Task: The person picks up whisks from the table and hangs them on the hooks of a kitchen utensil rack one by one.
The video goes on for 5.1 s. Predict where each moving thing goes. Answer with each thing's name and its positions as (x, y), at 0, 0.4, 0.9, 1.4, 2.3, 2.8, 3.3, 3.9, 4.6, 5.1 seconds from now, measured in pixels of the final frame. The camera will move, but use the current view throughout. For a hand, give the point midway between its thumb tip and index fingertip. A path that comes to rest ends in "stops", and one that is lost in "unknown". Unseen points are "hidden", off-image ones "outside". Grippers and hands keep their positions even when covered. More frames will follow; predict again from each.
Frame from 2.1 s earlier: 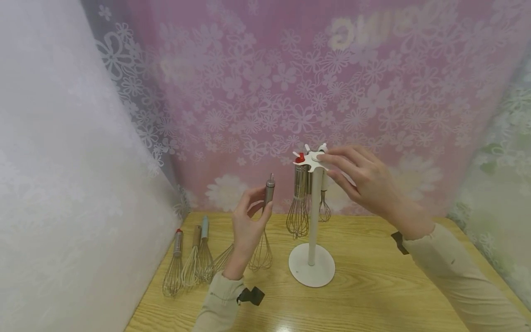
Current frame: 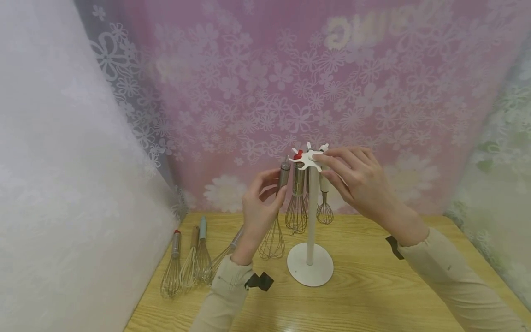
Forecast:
steel whisk with grey handle: (278, 209) (283, 210) (286, 211) (284, 212) (287, 212) (289, 210) (288, 207) (288, 202) stops
left hand: (289, 178) (292, 180) (297, 181) (295, 181) (297, 181) (298, 180) (295, 180) (276, 184) (260, 199) (257, 208)

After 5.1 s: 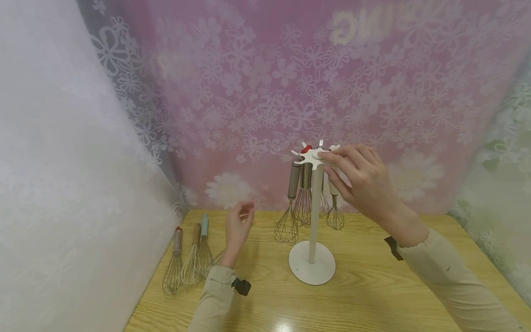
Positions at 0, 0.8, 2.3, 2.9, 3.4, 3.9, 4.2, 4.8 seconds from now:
steel whisk with red cap: (222, 255) (247, 226) stops
left hand: (260, 206) (254, 221) (252, 230) (254, 225) (256, 223) (257, 221) (257, 218) (259, 216)

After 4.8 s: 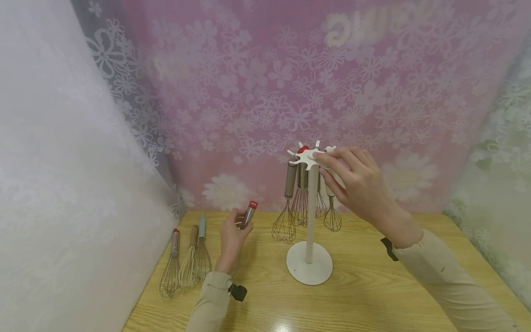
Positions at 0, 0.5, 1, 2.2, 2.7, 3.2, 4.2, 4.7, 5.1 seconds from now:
steel whisk with red cap: (244, 230) (245, 231) (246, 232) (248, 228) (251, 226) (256, 221) (265, 215) (267, 213) (273, 209)
left hand: (256, 217) (255, 215) (256, 213) (259, 209) (260, 206) (266, 201) (274, 195) (277, 192) (283, 188)

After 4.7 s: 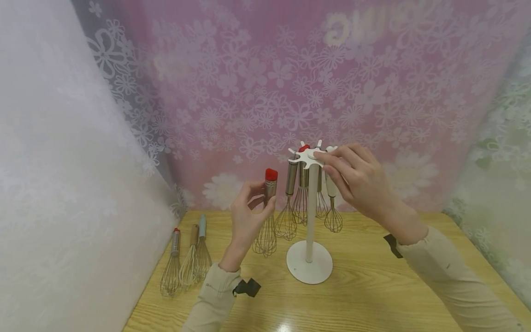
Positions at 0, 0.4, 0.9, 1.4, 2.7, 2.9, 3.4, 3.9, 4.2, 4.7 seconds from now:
steel whisk with red cap: (267, 212) (273, 208) (278, 203) (282, 203) (287, 203) (287, 203) (289, 201) stops
left hand: (277, 192) (283, 188) (289, 182) (295, 181) (299, 181) stops

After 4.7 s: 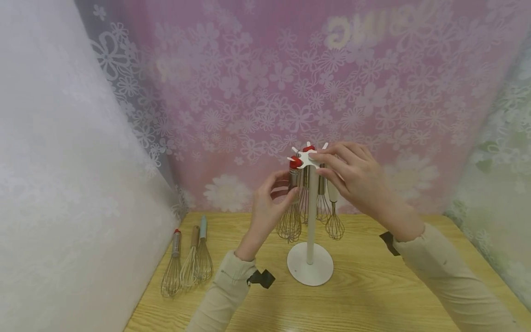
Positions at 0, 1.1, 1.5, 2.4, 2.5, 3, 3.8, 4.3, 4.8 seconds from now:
left hand: (300, 180) (280, 182) (266, 187) (240, 197) (237, 198) (228, 203) (210, 219) (206, 234) (206, 234)

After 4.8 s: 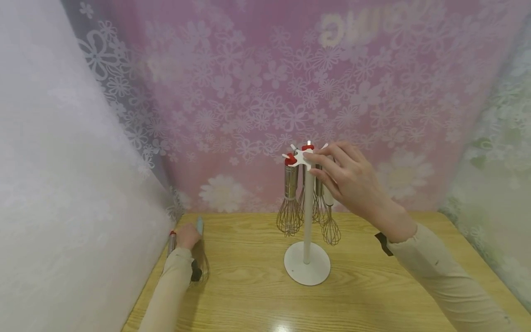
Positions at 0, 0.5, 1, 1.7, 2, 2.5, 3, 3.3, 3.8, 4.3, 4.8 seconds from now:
whisk with light blue handle: (201, 243) (202, 243) (205, 244) (210, 244) (212, 244) (215, 244) (219, 244) (221, 245) (225, 246) (229, 247) (233, 247)
left hand: (202, 235) (205, 238) (210, 240) (216, 241) (220, 239) (223, 239) (227, 239) (230, 239) (234, 238) (238, 241) (242, 241)

